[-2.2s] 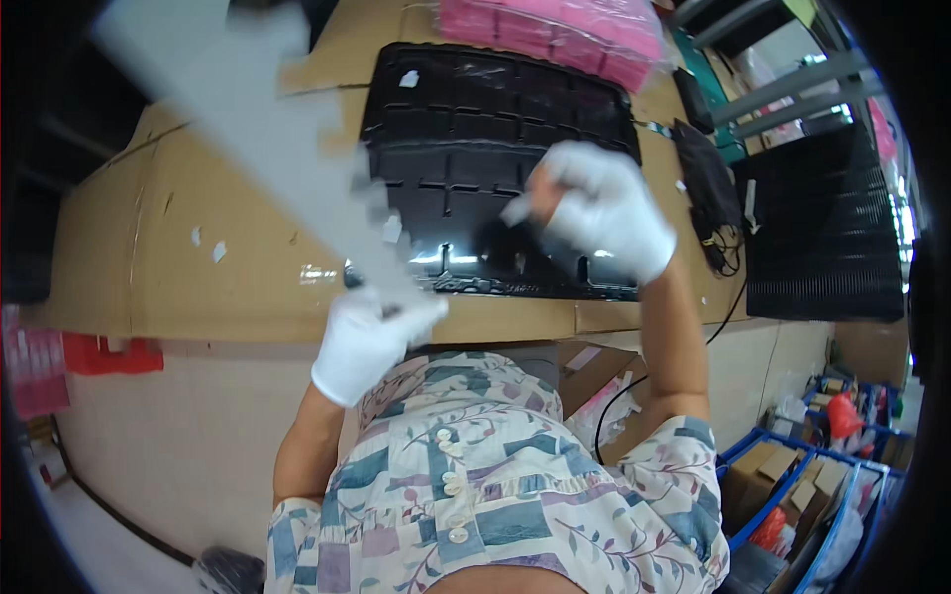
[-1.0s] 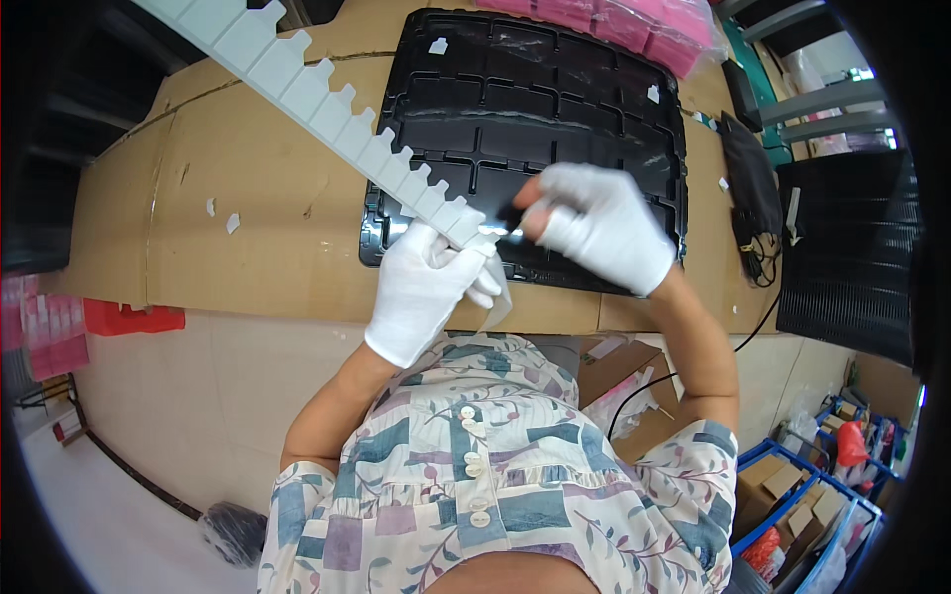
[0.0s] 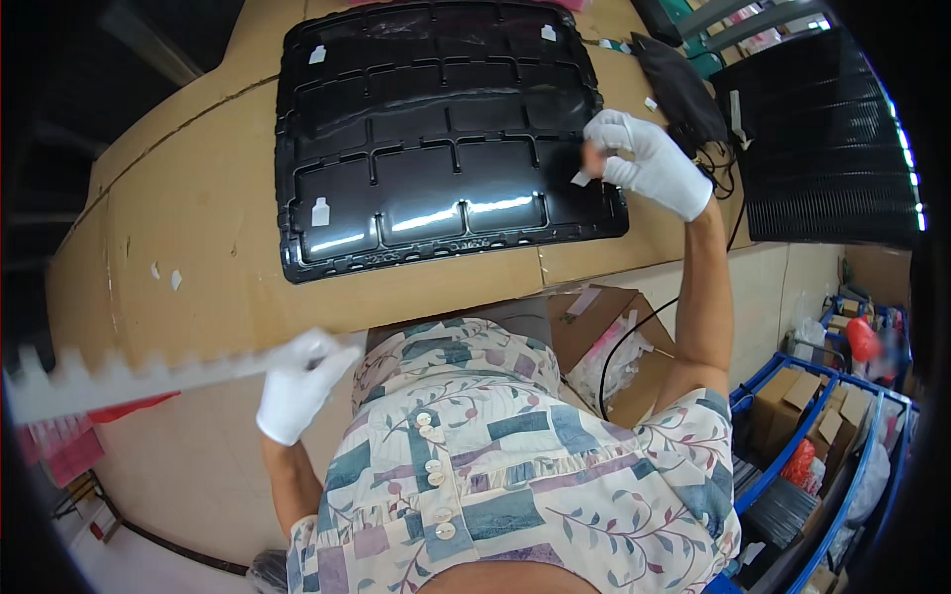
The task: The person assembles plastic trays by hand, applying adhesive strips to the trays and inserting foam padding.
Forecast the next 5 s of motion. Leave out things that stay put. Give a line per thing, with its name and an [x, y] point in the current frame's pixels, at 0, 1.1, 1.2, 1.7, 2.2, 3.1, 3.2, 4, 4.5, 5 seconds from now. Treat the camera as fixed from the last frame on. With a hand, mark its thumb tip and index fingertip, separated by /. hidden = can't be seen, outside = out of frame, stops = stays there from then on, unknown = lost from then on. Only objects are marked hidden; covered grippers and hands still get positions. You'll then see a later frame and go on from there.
long white strip of adhesive tabs: [156, 380] [123, 301] [123, 301] [123, 301] [123, 301] [114, 280] [150, 320] [220, 198] [245, 195] [192, 275]
small white adhesive tab: [581, 177] [581, 181] [580, 183] [580, 183] [602, 165] hidden hidden hidden hidden hidden
left hand: [351, 353]/[343, 362] [432, 261]/[429, 237] [445, 253]/[444, 232] [450, 256]/[445, 237] [447, 260]/[445, 242] [313, 338]/[326, 257] [357, 311]/[359, 240] [300, 229]/[350, 208] [303, 232]/[354, 191] [179, 256]/[195, 196]
right hand: [589, 173]/[593, 168] [593, 167]/[599, 163] [592, 168]/[598, 166] [588, 176]/[595, 171] [618, 173]/[624, 174] [555, 19]/[555, 18] [549, 27]/[551, 27] [707, 271]/[703, 255] [391, 286]/[382, 269] [362, 325]/[325, 280]

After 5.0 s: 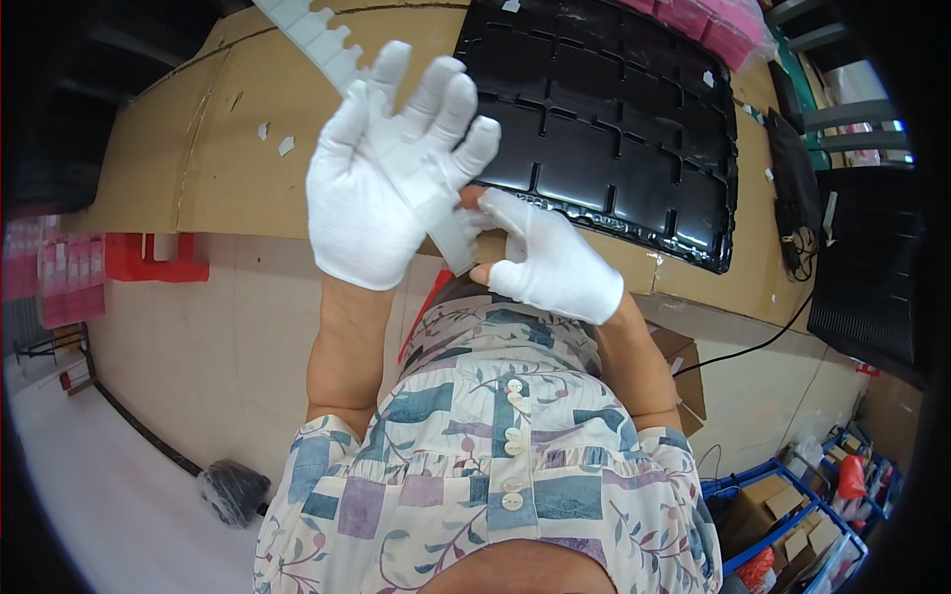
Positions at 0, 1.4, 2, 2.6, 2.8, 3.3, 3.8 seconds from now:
long white strip of adhesive tabs: [371, 111] [466, 95] [456, 93] [479, 96] [481, 101] [457, 112] [408, 116]
small white adhesive tab: hidden [524, 238] [597, 222] [647, 185] stops
small white adhesive tab: hidden hidden hidden hidden hidden [535, 229] [577, 152]
left hand: [339, 99]/[397, 50] [518, 235]/[514, 224] [516, 212]/[510, 194] [521, 204]/[528, 199] [529, 207]/[535, 197] [528, 210]/[526, 206] [488, 199]/[485, 195]
right hand: [486, 255]/[463, 198] [529, 256]/[536, 254] [617, 229]/[617, 225] [655, 169]/[657, 164] [566, 228]/[574, 211] [552, 247]/[562, 251] [594, 153]/[592, 152]

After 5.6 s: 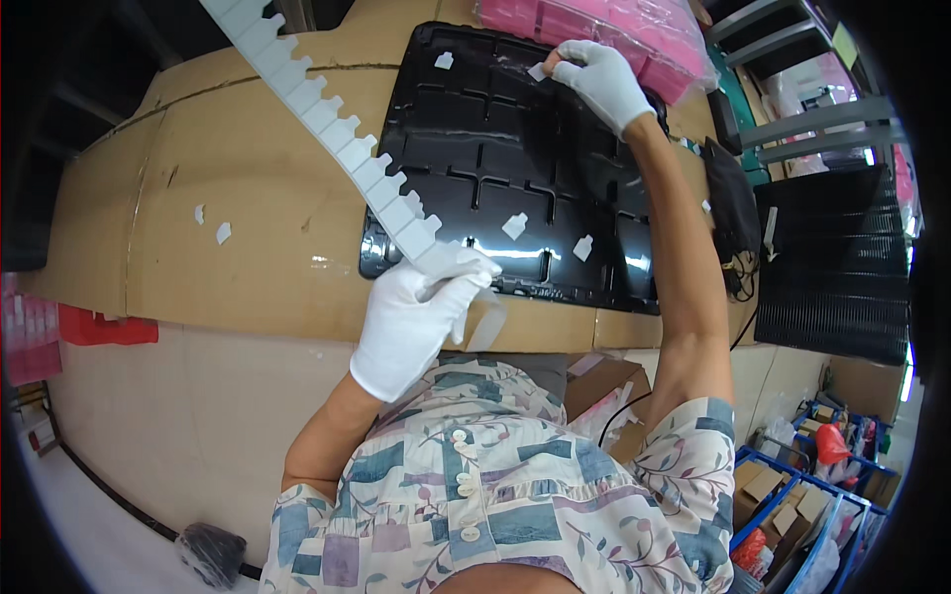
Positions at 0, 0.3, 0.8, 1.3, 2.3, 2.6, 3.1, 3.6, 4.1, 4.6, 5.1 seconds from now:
long white strip of adhesive tabs: [327, 131] [351, 130] [392, 138] [345, 132] [138, 264] stops
small white adhesive tab: [538, 71] [520, 73] [526, 71] [526, 71] [526, 71] [526, 71] [526, 71] [526, 71] [524, 75] [525, 78] [558, 38]
small white adhesive tab: hidden hidden hidden [480, 241] [581, 98] [581, 102] [584, 104] [613, 71] hidden hidden hidden
left hand: [477, 281]/[486, 263] [457, 251]/[444, 209] [466, 228]/[467, 218] [482, 207]/[472, 191] [473, 279]/[466, 263] [485, 299]/[467, 297] [490, 298]/[472, 297] [483, 304]/[469, 296] stops
right hand: [553, 67]/[554, 70] [527, 66]/[534, 57] [483, 231]/[487, 218] [499, 269]/[511, 264] [584, 92]/[595, 93] [577, 100]/[594, 99] [586, 99]/[598, 99] [615, 75]/[608, 77] [528, 72]/[534, 74] [524, 83]/[535, 82] [554, 48]/[551, 53]

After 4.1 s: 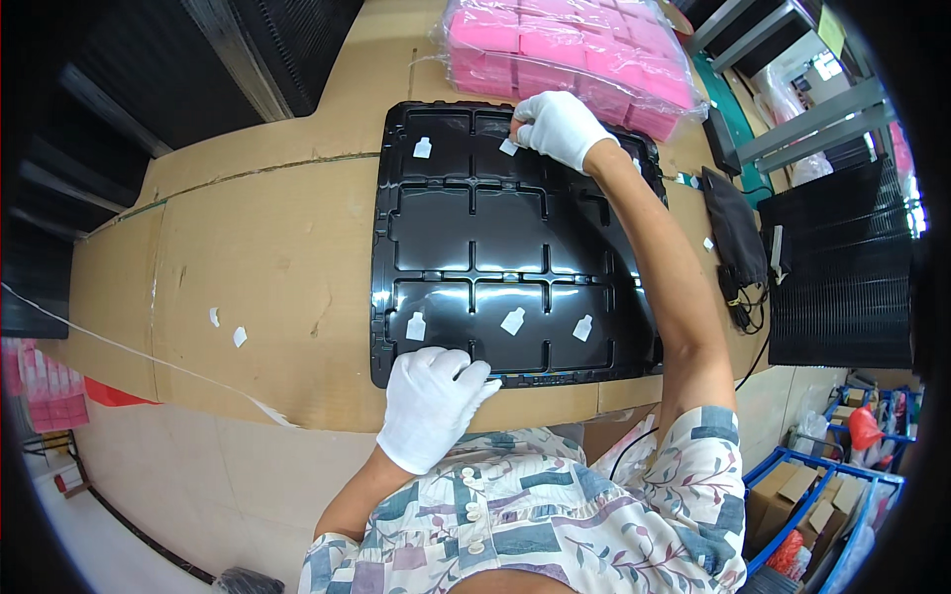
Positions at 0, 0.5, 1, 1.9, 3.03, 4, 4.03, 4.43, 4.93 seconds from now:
small white adhesive tab: [636, 166] [636, 166] [636, 166] [636, 166] [634, 175] [621, 185] stops
small white adhesive tab: [508, 146] [509, 148] [537, 101] hidden hidden hidden hidden hidden hidden
right hand: [515, 133]/[522, 132] [513, 144]/[524, 141] [538, 103]/[536, 109] [439, 137]/[449, 135] [635, 170]/[637, 168] [673, 192]/[671, 194] [673, 205]/[670, 206] [603, 313]/[604, 299] [591, 320]/[600, 315]

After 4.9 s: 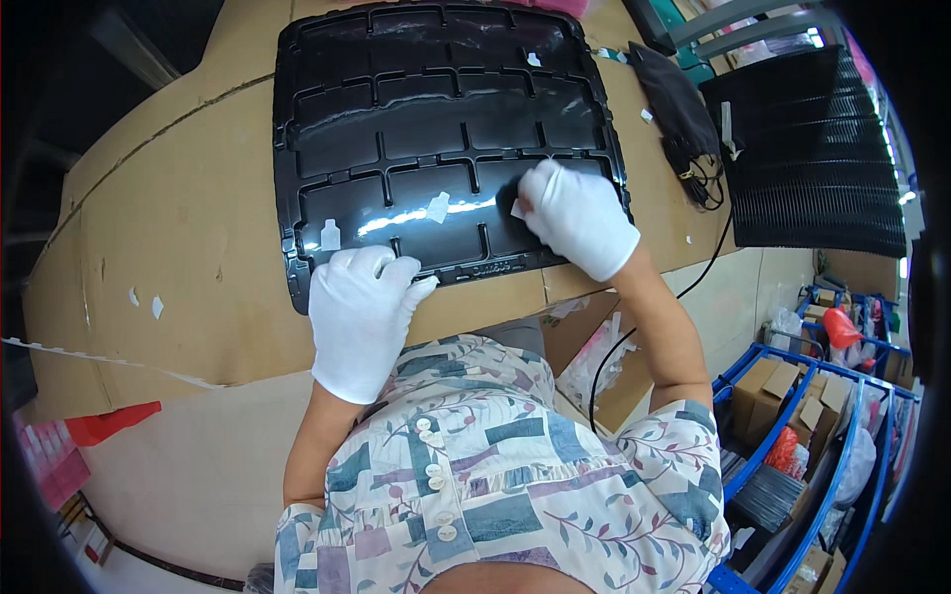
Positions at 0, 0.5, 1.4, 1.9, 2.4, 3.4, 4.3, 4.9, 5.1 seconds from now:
small white adhesive tab: [330, 236] [330, 236] [330, 236] [330, 236] [330, 236] hidden [340, 248] [672, 246] hidden
small white adhesive tab: [519, 208] [553, 145] hidden hidden hidden hidden hidden hidden hidden
left hand: [425, 285]/[410, 272] [421, 284]/[412, 265] [383, 299]/[399, 275] [388, 296]/[403, 275] [389, 296]/[405, 274] [393, 308]/[403, 282] [399, 310]/[408, 280] [393, 302]/[401, 271] [402, 301]/[394, 261]
right hand: [526, 204]/[536, 197] [566, 159]/[563, 161] [453, 204]/[460, 195] [490, 169]/[484, 164] [453, 204]/[464, 202] [355, 236]/[356, 224] [362, 229]/[370, 216] [688, 241]/[691, 244] [715, 322]/[714, 327]

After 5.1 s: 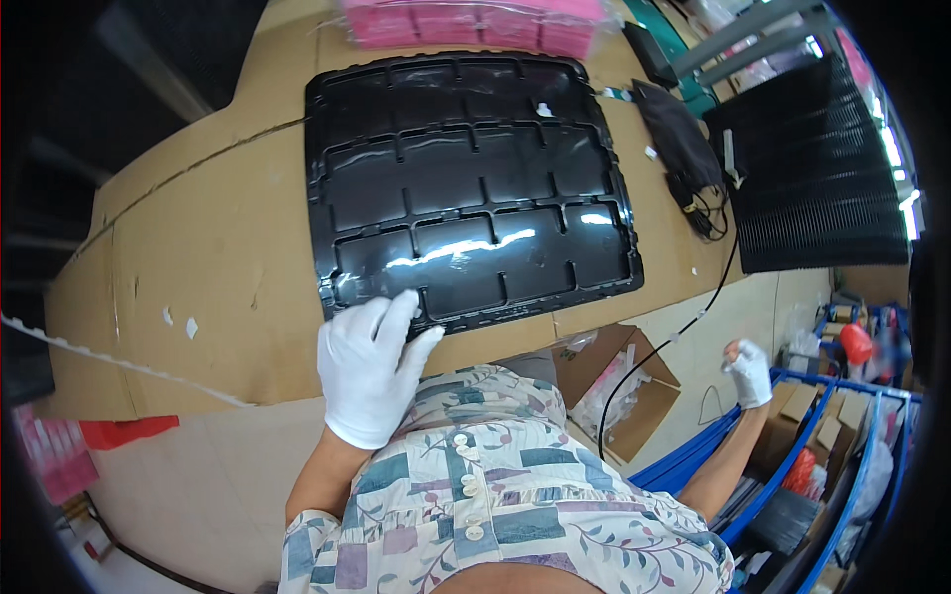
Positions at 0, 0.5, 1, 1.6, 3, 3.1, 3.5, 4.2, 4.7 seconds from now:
pink foam padding sheet: hidden hidden hidden hidden outside outside outside [502, 2] [475, 85]
small white adhesive tab: [544, 110] [544, 110] [687, 189] hidden hidden hidden hidden hidden hidden
left hand: [425, 333]/[418, 296] [410, 297]/[404, 286] [427, 293]/[435, 288] [636, 402]/[637, 392] [477, 195]/[461, 199] [475, 186]/[460, 191] [461, 21]/[499, 49] [369, 10]/[384, 3] [345, 135]/[345, 125]
right hand: [724, 348]/[723, 352] [600, 131]/[602, 121] [691, 196]/[688, 198] [720, 362]/[723, 352] [519, 2]/outside outside outside [570, 122]/[493, 130] [612, 129]/[602, 130]

